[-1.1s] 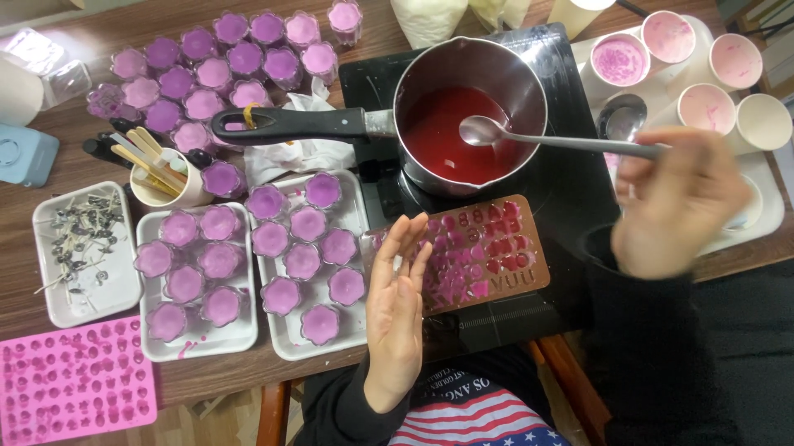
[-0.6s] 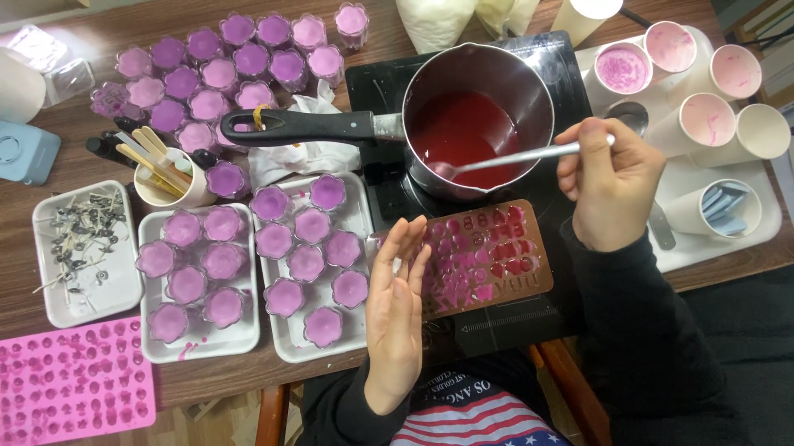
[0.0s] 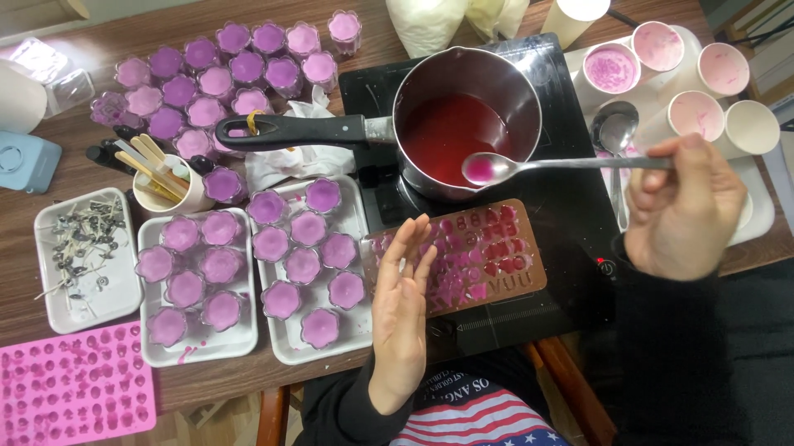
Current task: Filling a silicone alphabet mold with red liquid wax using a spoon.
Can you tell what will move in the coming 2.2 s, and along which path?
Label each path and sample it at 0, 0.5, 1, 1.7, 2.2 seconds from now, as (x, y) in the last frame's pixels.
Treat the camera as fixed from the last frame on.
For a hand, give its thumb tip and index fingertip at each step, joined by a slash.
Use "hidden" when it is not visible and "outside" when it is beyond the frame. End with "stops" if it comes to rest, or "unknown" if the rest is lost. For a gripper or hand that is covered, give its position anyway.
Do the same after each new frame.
long-handled metal spoon: (564, 164) (610, 233) (607, 247) (619, 246) (590, 205)
left hand: (408, 275)/(410, 222) (434, 268)/(434, 216) (430, 266)/(429, 216) (422, 268)/(423, 217) (408, 267)/(409, 216)
right hand: (691, 145)/(657, 169) (724, 210)/(690, 234) (718, 223)/(682, 246) (742, 220)/(698, 242) (734, 178)/(686, 202)

